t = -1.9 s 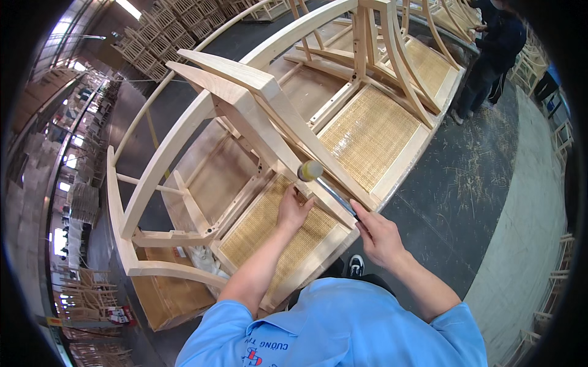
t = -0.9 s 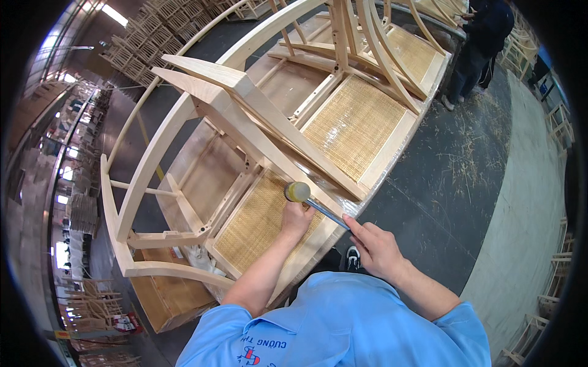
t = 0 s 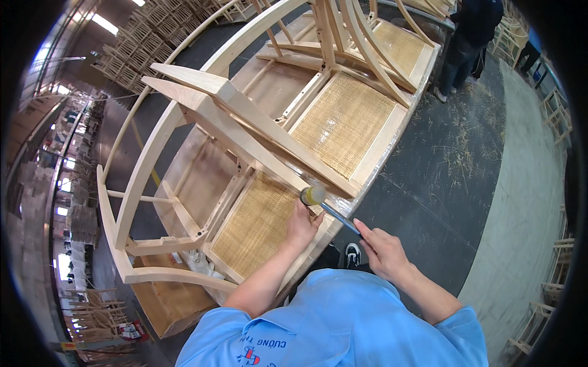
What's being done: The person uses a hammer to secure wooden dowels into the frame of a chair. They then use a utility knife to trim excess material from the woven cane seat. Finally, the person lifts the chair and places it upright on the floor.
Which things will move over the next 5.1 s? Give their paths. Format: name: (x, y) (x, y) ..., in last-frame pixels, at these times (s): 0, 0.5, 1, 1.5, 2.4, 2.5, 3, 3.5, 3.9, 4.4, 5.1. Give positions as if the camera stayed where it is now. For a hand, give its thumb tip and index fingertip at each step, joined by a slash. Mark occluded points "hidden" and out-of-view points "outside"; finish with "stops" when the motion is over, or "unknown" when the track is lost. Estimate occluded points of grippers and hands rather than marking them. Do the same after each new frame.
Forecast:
yellow-headed mallet: (331, 210) (341, 218) (334, 202) (263, 165) (258, 158) (263, 163) (283, 170) (299, 179) (309, 188) (326, 210) (353, 222)
small wooden block: (314, 210) (285, 221) (195, 189) (186, 166) (195, 168) (195, 172) (205, 182) (236, 190) (259, 198) (291, 221) (273, 241)
left hand: (322, 213)/(309, 198) (328, 212)/(313, 197) (259, 181)/(241, 179) (256, 164)/(241, 156) (266, 165)/(254, 156) (267, 166)/(254, 157) (278, 178)/(265, 169) (290, 188)/(274, 175) (302, 197)/(285, 185) (325, 209)/(307, 191) (331, 213)/(314, 199)
right hand: (364, 246)/(356, 222) (372, 245)/(362, 226) (363, 230)/(353, 209) (300, 193)/(285, 171) (292, 184)/(275, 162) (300, 186)/(281, 165) (312, 201)/(297, 178) (333, 210)/(320, 186) (342, 224)/(333, 199) (359, 239)/(349, 218) (377, 249)/(370, 230)

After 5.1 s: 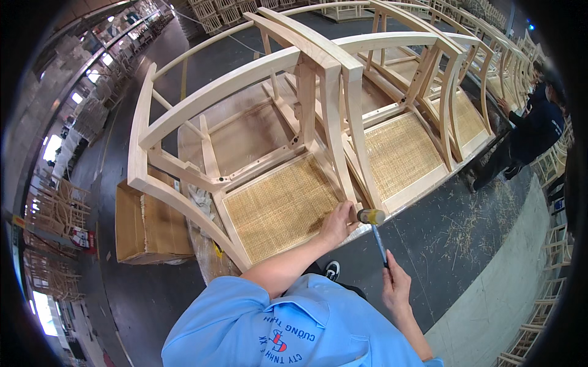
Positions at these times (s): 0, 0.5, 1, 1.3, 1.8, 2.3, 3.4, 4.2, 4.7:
yellow-headed mallet: (378, 238) (359, 266) (217, 267) (214, 235) (214, 243) (207, 248) hidden (207, 216) (207, 216)
small wooden block: (354, 214) (258, 259) (199, 265) (202, 265) stops
yellow utility knife: (219, 248) (219, 248) (219, 248) (219, 248) (219, 246) (188, 266) (325, 228) (371, 190) (334, 163)
left hand: (358, 222)/(351, 204) (268, 270)/(264, 247) (215, 263)/(202, 257) (226, 252)/(219, 246) (228, 243)/(221, 244) (198, 274)/(196, 277) (231, 240)/(226, 233) (230, 242)/(225, 238) (282, 211)/(276, 204)
right hand: (386, 270)/(388, 251) (371, 296)/(375, 279) (248, 287)/(248, 276) (226, 252)/(233, 243) (221, 254)/(223, 255) (209, 260)/(218, 255) (328, 227)/(320, 226) (369, 198)/(368, 191) (338, 174)/(334, 169)

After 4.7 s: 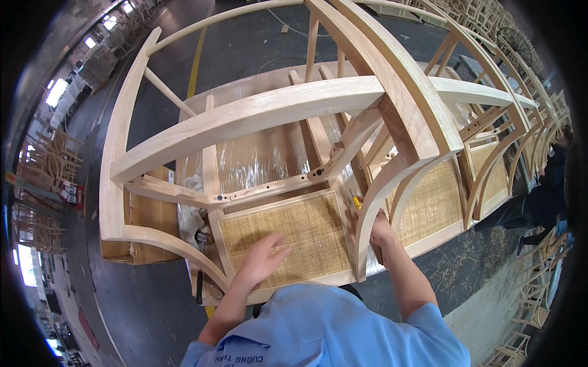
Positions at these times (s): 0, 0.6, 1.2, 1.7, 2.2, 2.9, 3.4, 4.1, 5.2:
yellow utility knife: (357, 203) (350, 200) (350, 199) (349, 199) (348, 201) (348, 199) (349, 200) (360, 202) (332, 321)
left hand: (288, 251)/(282, 238) (341, 201)/(323, 186) (339, 198)/(323, 189) (339, 198)/(324, 189) (338, 199)/(323, 189) (338, 198)/(322, 191) (338, 198)/(323, 189) (336, 193)/(319, 188) (339, 245)/(344, 226)
right hand: (356, 213)/(353, 203) (359, 210)/(353, 196) (357, 209)/(352, 196) (357, 209)/(351, 195) (357, 212)/(351, 197) (355, 210)/(351, 196) (356, 211)/(351, 196) (356, 219)/(353, 213) (325, 314)/(333, 305)

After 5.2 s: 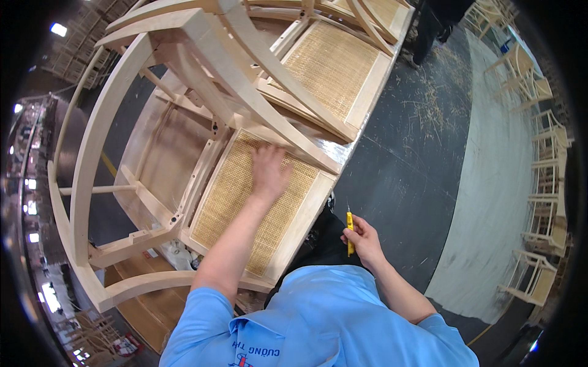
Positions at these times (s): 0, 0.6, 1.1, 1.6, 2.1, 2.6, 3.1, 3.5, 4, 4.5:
yellow utility knife: (350, 229) (333, 225) (315, 204) (315, 201) (313, 199) (317, 203) (340, 231) (306, 209) (297, 204) (296, 204)
left hand: (292, 164)/(281, 147) (315, 169)/(293, 143) (312, 177)/(294, 154) (313, 180)/(297, 149) (313, 180)/(294, 153) (310, 177)/(295, 153) (312, 176)/(293, 156) (306, 185)/(291, 153) (302, 190)/(292, 153) (304, 190)/(295, 153)
right hand: (345, 230)/(346, 217) (326, 225)/(332, 212) (308, 208)/(321, 192) (307, 204)/(319, 189) (308, 204)/(319, 188) (312, 203)/(318, 190) (342, 224)/(338, 216) (301, 207)/(303, 201) (292, 198)/(299, 199) (291, 198)/(298, 200)

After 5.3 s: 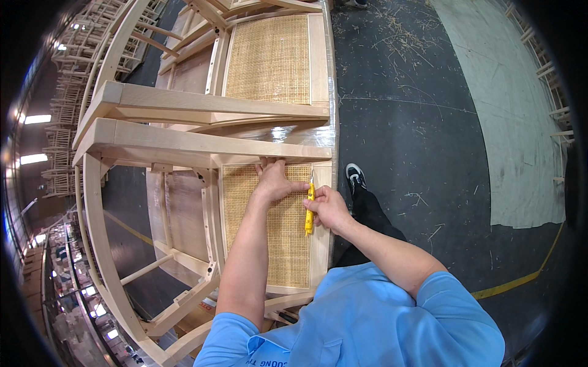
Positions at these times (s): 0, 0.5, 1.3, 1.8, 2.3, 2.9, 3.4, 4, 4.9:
yellow utility knife: (311, 205) (310, 205) (311, 208) (311, 210) (311, 214) (359, 221) (389, 210) (379, 209) (355, 209)
left hand: (311, 189)/(284, 160) (310, 190)/(282, 159) (310, 193)/(280, 157) (310, 196)/(279, 157) (306, 199)/(278, 160) (311, 173)/(280, 159) (322, 194)/(305, 172) (330, 196)/(314, 173) (310, 182)/(304, 171)
right hand: (302, 201)/(311, 200) (302, 201)/(311, 202) (303, 204)/(312, 204) (303, 207)/(313, 206) (302, 211)/(313, 210) (352, 225)/(359, 216) (383, 212)/(387, 200) (373, 211)/(377, 200) (350, 212)/(353, 198)

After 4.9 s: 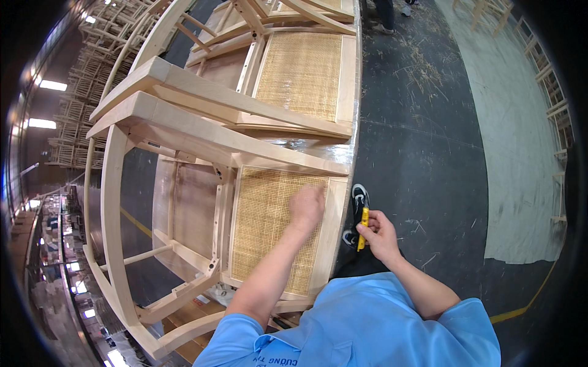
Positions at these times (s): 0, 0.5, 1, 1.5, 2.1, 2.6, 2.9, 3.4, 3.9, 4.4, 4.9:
yellow utility knife: (363, 226) (321, 220) (322, 219) (321, 218) (320, 219) (320, 220) (337, 233) (374, 228) (420, 213) (419, 215) (417, 205)
left hand: (324, 195)/(319, 184) (326, 201)/(312, 173) (326, 204)/(312, 173) (326, 204)/(312, 173) (326, 204)/(313, 173) (325, 205)/(313, 173) (321, 196)/(313, 183) (324, 188)/(322, 186) (357, 220)/(349, 200) (369, 218)/(360, 193) (370, 222)/(355, 198)
right hand: (357, 227)/(362, 215) (314, 218)/(324, 216) (315, 214)/(323, 215) (316, 212)/(323, 214) (316, 211)/(324, 214) (314, 215)/(324, 217) (330, 231)/(338, 227) (371, 223)/(377, 219) (420, 205)/(425, 203) (419, 209)/(419, 204) (415, 195)/(413, 191)

